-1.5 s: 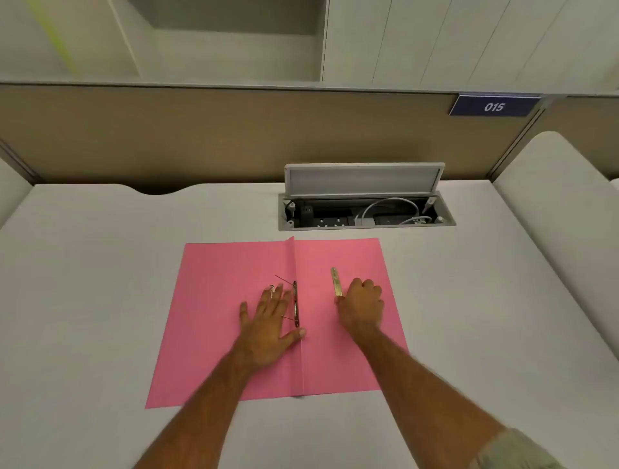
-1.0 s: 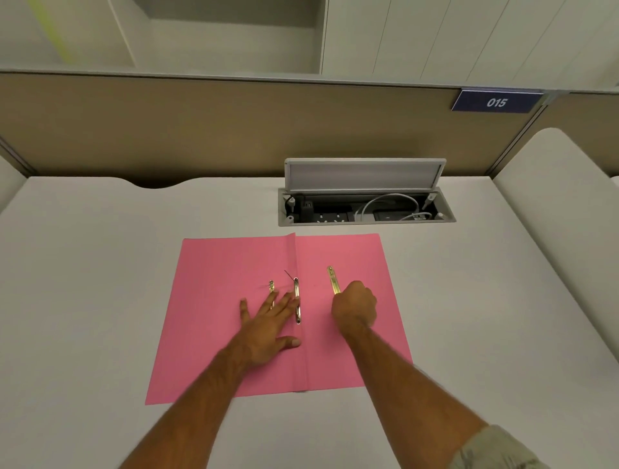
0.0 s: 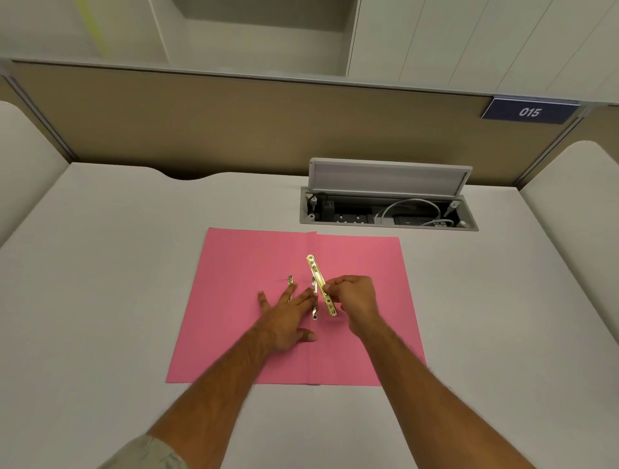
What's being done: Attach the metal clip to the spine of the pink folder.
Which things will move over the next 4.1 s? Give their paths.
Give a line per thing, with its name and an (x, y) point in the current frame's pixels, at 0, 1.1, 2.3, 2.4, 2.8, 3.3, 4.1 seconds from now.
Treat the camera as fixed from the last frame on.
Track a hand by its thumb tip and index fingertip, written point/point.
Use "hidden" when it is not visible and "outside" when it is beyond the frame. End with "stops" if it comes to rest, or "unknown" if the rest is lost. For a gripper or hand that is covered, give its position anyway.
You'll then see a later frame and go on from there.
gold metal clip bar: (322, 284) (319, 285) (315, 290) (315, 290) (316, 291) (316, 293) (315, 299)
left hand: (315, 336)/(317, 292) (326, 308)/(322, 293) (317, 312)/(325, 293) (318, 311)/(324, 293) (319, 311)/(325, 292) (325, 318)/(322, 290) (327, 337)/(312, 289)
right hand: (329, 293)/(324, 289) (323, 291)/(320, 289) (320, 298)/(315, 292) (320, 297)/(316, 293) (320, 299)/(315, 294) (320, 301)/(316, 297) (320, 298)/(321, 301)

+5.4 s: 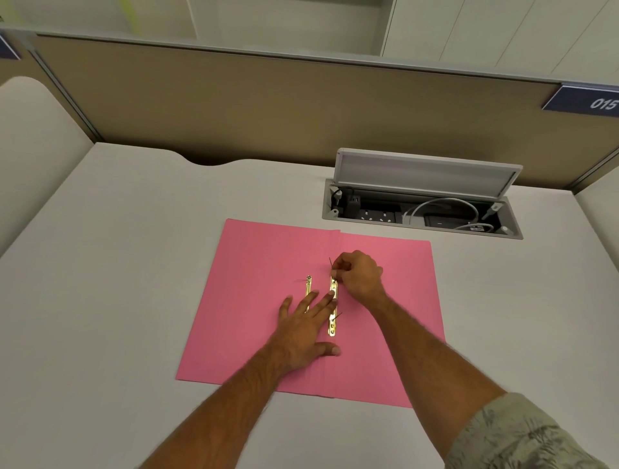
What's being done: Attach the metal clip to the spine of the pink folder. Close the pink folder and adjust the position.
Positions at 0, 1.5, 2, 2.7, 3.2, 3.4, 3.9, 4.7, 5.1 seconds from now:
left hand: (342, 348)/(334, 296) (337, 353)/(333, 295) (337, 353)/(334, 295) (334, 352)/(334, 296) (337, 356)/(333, 295) (329, 359)/(332, 294) (260, 309)/(243, 278) (211, 306)/(192, 305) (192, 294)/(199, 287)
right hand: (332, 273)/(332, 270) (335, 319)/(333, 319) (341, 329)/(337, 326) (333, 339)/(336, 345) (338, 343)/(343, 318) (332, 372)/(344, 313) (330, 374)/(337, 311) (331, 370)/(338, 313) (330, 355)/(350, 299)

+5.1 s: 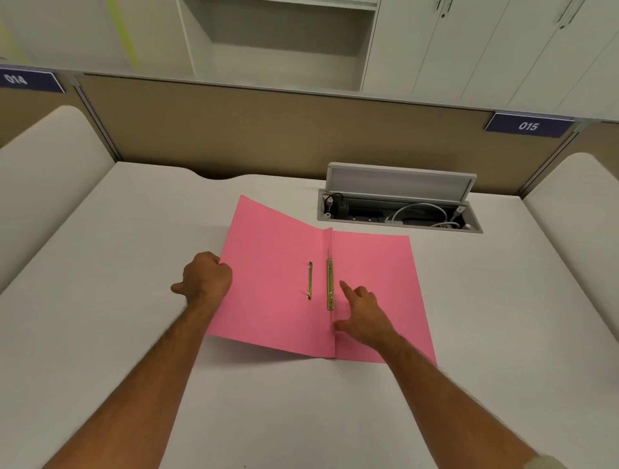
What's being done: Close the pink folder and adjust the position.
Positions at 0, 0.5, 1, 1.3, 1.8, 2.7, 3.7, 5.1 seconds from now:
pink folder: (322, 287) (340, 287) (378, 292) (386, 290) (379, 286) (370, 288) (368, 294) (315, 254)
left hand: (216, 271)/(220, 267) (268, 231)/(277, 241) (359, 228)/(360, 240) (412, 241)/(393, 236) (426, 274)/(416, 259) (380, 294)/(370, 278) (335, 285)/(323, 274) (270, 258)/(262, 240)
right hand: (330, 324)/(344, 279) (361, 274)/(369, 250) (403, 236)/(408, 214) (417, 222)/(417, 211) (417, 235)/(419, 228) (415, 290)/(415, 272) (389, 306)/(407, 282) (359, 266)/(363, 249)

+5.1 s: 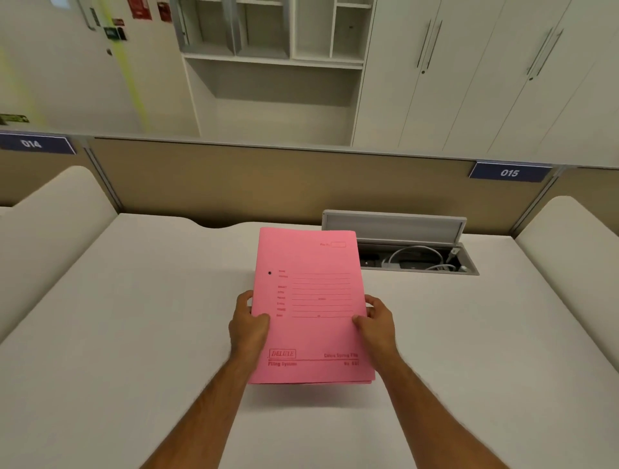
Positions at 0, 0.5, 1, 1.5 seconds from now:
pink folder: (310, 305) (278, 280) (274, 261) (276, 262)
left hand: (266, 311)/(257, 293) (235, 289)/(231, 279) (235, 276)/(233, 266) (243, 273)/(239, 264)
right hand: (356, 316)/(359, 298) (320, 290)/(317, 275) (308, 274)/(310, 254) (306, 273)/(308, 258)

